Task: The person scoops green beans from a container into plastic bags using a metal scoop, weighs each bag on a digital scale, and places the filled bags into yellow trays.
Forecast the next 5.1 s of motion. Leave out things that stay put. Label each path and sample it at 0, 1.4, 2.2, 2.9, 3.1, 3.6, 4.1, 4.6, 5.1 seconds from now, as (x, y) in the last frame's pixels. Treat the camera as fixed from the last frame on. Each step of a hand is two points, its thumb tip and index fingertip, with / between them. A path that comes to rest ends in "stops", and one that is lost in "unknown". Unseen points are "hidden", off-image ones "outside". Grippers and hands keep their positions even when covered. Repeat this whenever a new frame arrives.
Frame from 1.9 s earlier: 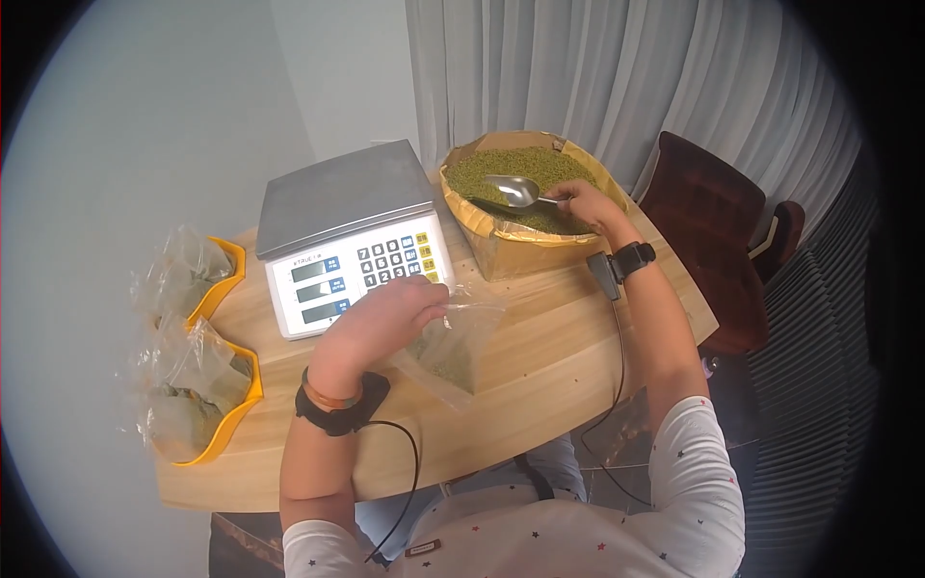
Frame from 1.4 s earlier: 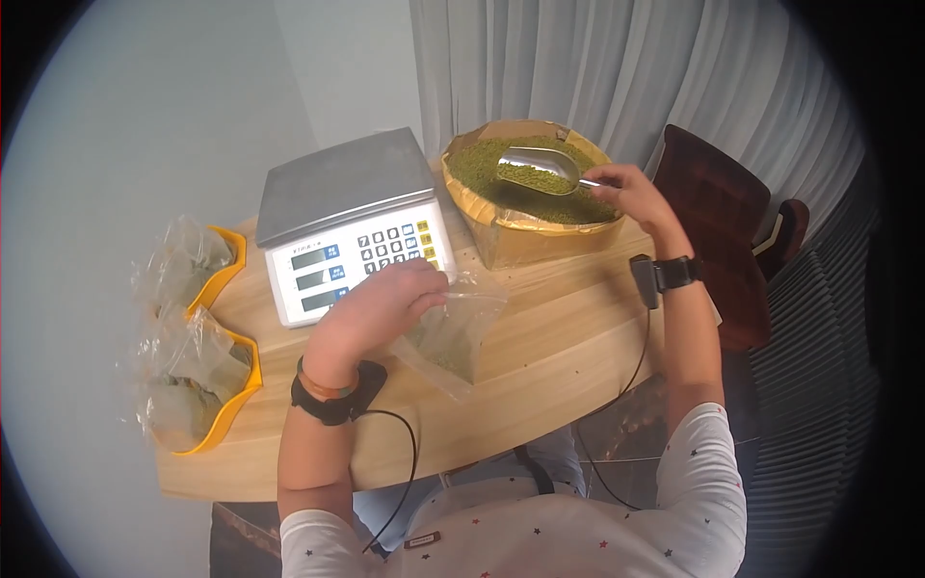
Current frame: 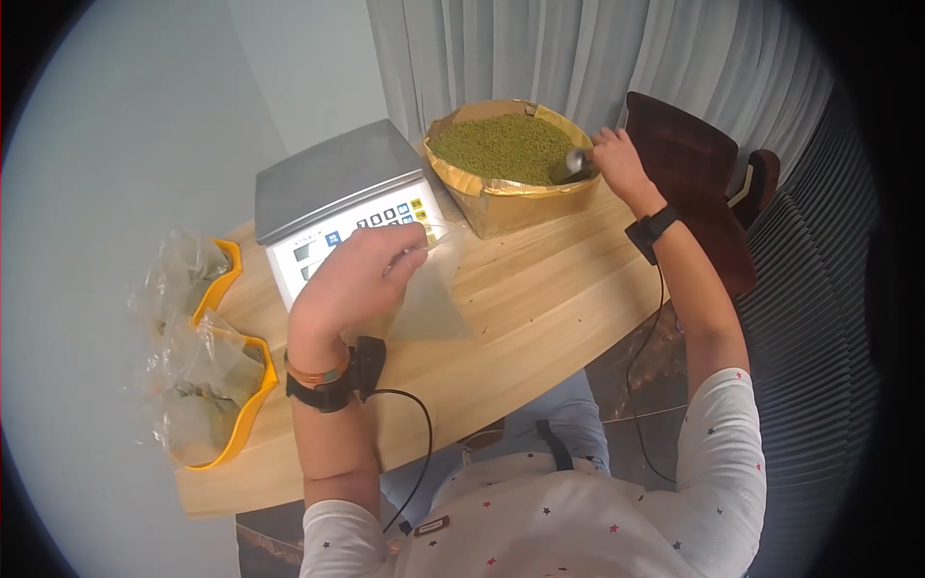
clear plastic bag: (428, 289) (364, 118) (333, 130) (336, 142) (333, 145) (425, 75) (564, 57) (557, 96) (557, 110)
left hand: (424, 254)/(412, 255) (335, 121)/(329, 101) (524, 294)/(521, 285) (295, 106)/(272, 107) (295, 112)/(280, 120) (366, 26)/(358, 41) outside/(462, 15) (480, 95)/(483, 105) (486, 133)/(492, 142)
right hand: (597, 154)/(594, 157) (561, 295)/(520, 263) (591, 311)/(545, 277) (601, 244)/(566, 201) (582, 218)/(550, 182) (496, 166)/(484, 148) (512, 98)/(492, 97) (561, 118)/(562, 106) (574, 113)/(577, 101)

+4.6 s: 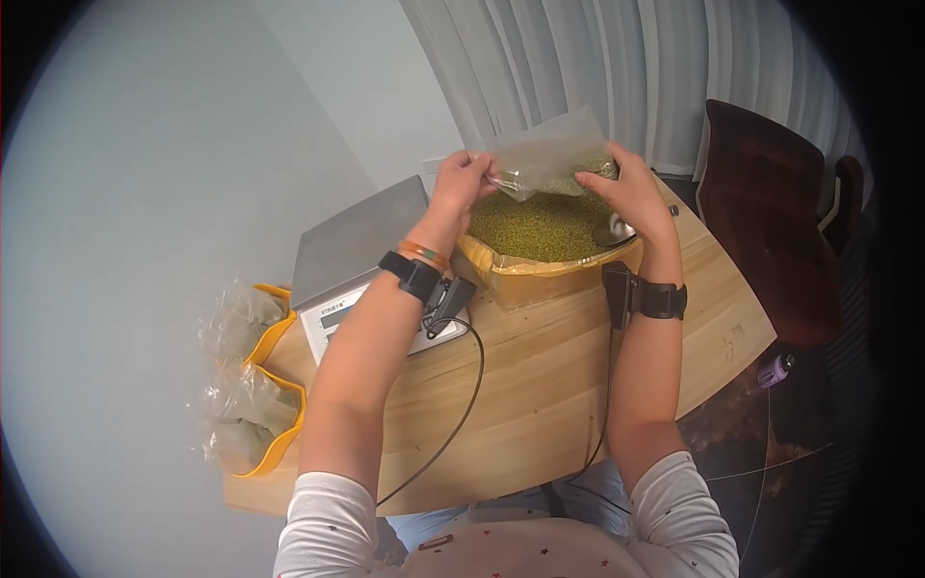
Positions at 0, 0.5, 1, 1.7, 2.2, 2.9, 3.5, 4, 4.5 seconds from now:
clear plastic bag: (546, 156) (554, 171) (553, 168) (586, 173) (521, 236) (444, 396) stops
left hand: (487, 152)/(493, 162) (507, 191)/(514, 201) (501, 192)/(511, 198) (524, 178)/(535, 189) (443, 226)/(437, 226) (379, 393)/(363, 377) (393, 400)/(387, 366) (260, 383)/(245, 392) (217, 346)/(214, 351)
right hand: (578, 172)/(584, 152) (589, 166)/(596, 146) (617, 141)/(617, 136) (641, 154)/(643, 148) (659, 155)/(656, 149) (610, 209)/(599, 191) (610, 219)/(595, 195) (589, 236)/(577, 210) (552, 254)/(543, 224)

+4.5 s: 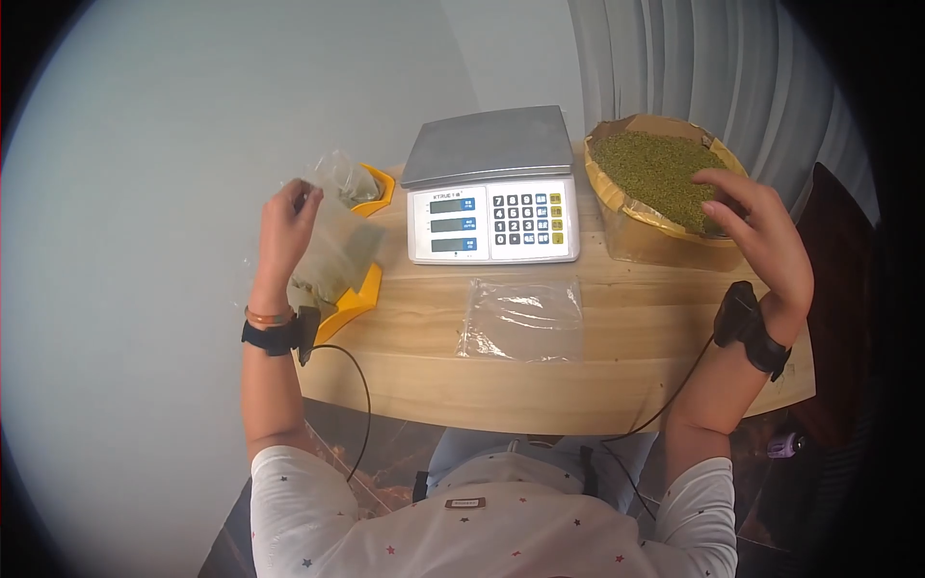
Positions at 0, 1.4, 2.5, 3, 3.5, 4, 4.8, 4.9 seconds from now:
clear plastic bag: (338, 246) (708, 144) (703, 148) (643, 160) (515, 307) (522, 316) stops
left hand: (319, 192)/(312, 198) (658, 121)/(657, 132) (656, 144)/(659, 148) (584, 130)/(597, 134) (462, 289)/(473, 276) (486, 309)/(495, 279) (308, 216)/(305, 230) (301, 202)/(301, 214)
right hand: (706, 205)/(702, 179) (739, 165)/(750, 138) (753, 160)/(759, 135) (742, 173)/(739, 153) (658, 238)/(644, 194) (628, 276)/(607, 226) (620, 278)/(601, 233) (611, 273)/(593, 233)

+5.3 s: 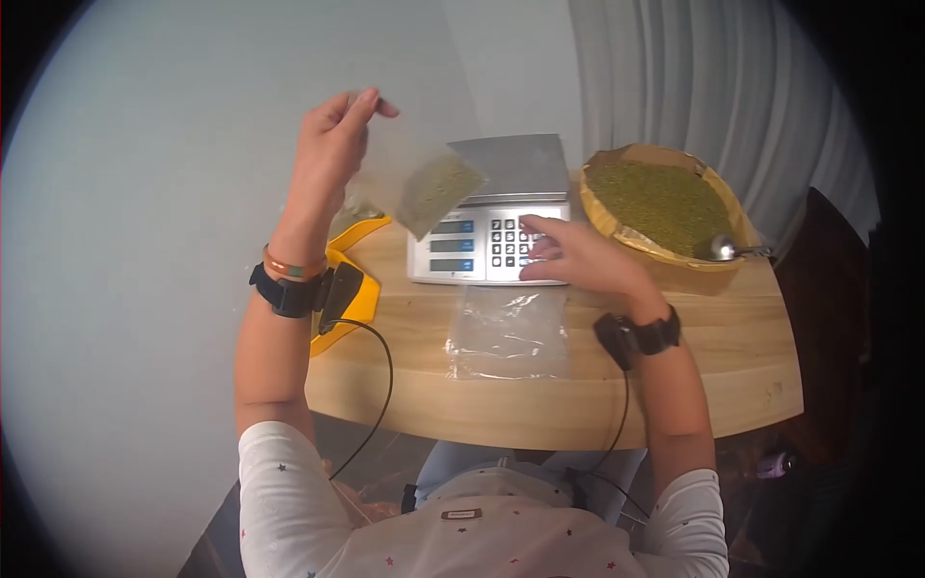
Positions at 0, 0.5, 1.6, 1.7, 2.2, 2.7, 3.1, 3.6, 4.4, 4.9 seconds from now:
clear plastic bag: (422, 176) (661, 135) (681, 183) (680, 183) (695, 189) (557, 246) (508, 322) (518, 334) stops
clear plastic bag: (287, 315) (287, 315) (287, 315) (287, 315) (287, 315) (287, 315) (287, 315) (287, 315) (275, 303) (467, 180)
left hand: (375, 90)/(390, 115) (598, 66)/(603, 85) (637, 179)/(642, 192) (637, 178)/(641, 192) (652, 165)/(649, 157) (504, 216)/(521, 220) (463, 307)/(479, 301) (298, 255)/(287, 248) (236, 263)/(239, 265) (420, 83)/(425, 106)
right hand: (528, 273)/(522, 232) (678, 173)/(676, 163) (741, 171)/(739, 160) (741, 172)/(742, 160) (752, 205)/(752, 181) (629, 253)/(616, 237) (529, 342)/(519, 316) (546, 334)/(530, 303) (553, 315)/(542, 283) (506, 266)/(499, 230)

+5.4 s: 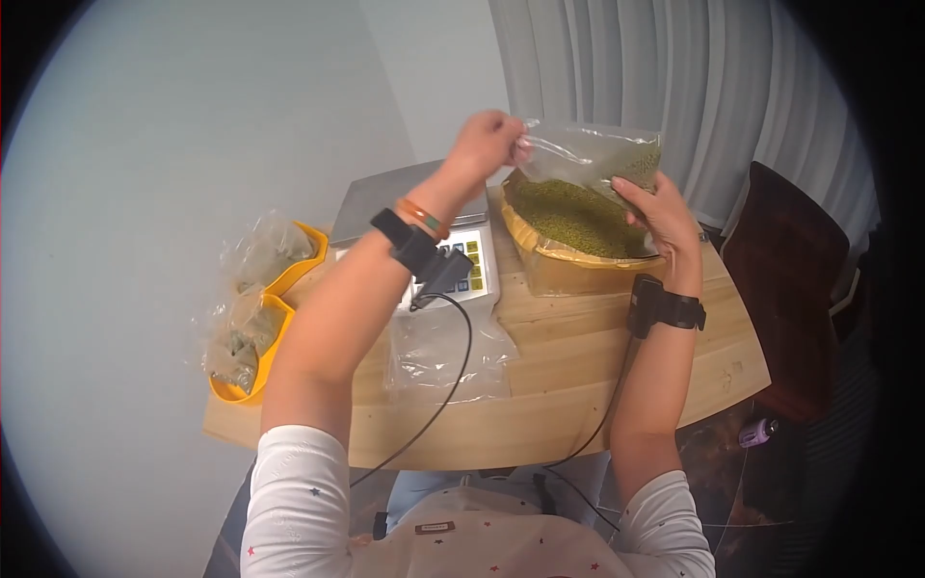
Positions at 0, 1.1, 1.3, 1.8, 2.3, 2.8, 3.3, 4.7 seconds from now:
clear plastic bag: (593, 159) (609, 177) (610, 176) (587, 170) (441, 324) (448, 352) (460, 362) (460, 362)
clear plastic bag: (257, 321) (257, 321) (257, 321) (257, 321) (257, 321) (257, 321) hidden (238, 311)
left hand: (518, 116)/(525, 132) (561, 193)/(564, 200) (562, 189)/(567, 197) (535, 171)/(535, 138) (377, 297)/(401, 291) (392, 352)/(406, 342) (277, 299)/(280, 301) (225, 267)/(229, 275)
right hand: (613, 176)/(617, 174) (656, 164)/(653, 157) (660, 173)/(658, 153) (656, 197)/(648, 148) (501, 312)/(471, 281) (461, 376)/(428, 347) (469, 364)/(437, 329) (491, 336)/(463, 298)

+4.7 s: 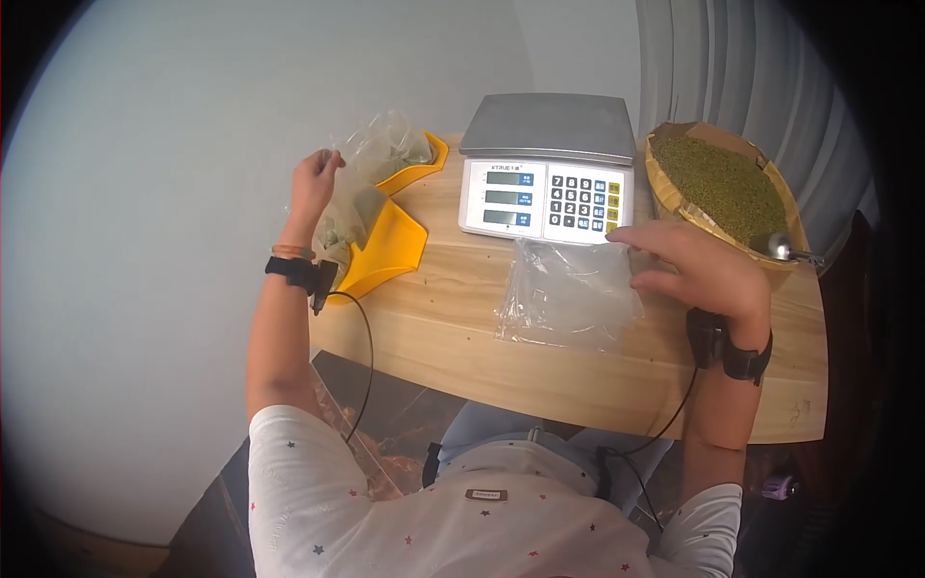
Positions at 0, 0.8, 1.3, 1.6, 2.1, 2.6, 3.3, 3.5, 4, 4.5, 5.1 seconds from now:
clear plastic bag: (344, 202) (670, 109) (750, 150) (758, 177) (757, 169) (752, 163) (769, 165) (772, 175) (742, 179) (583, 275) (556, 289)
left hand: (337, 155)/(339, 165) (629, 5)/(644, 36) (699, 113)/(700, 125) (713, 152)/(714, 166) (709, 159)/(710, 174) (705, 158)/(706, 171) (725, 153)/(726, 159) (730, 154)/(732, 170) (689, 128)/(692, 125) (519, 264)/(545, 256) (459, 228)/(470, 222)
right hand: (638, 286)/(618, 237) (643, 164)/(622, 140) (767, 183)/(768, 179) (785, 184)/(785, 187) (802, 169)/(801, 161) (808, 160)/(801, 159) (816, 178)/(815, 197) (817, 175)/(819, 196) (796, 173)/(798, 196) (636, 227)/(647, 222) (570, 331)/(540, 278)

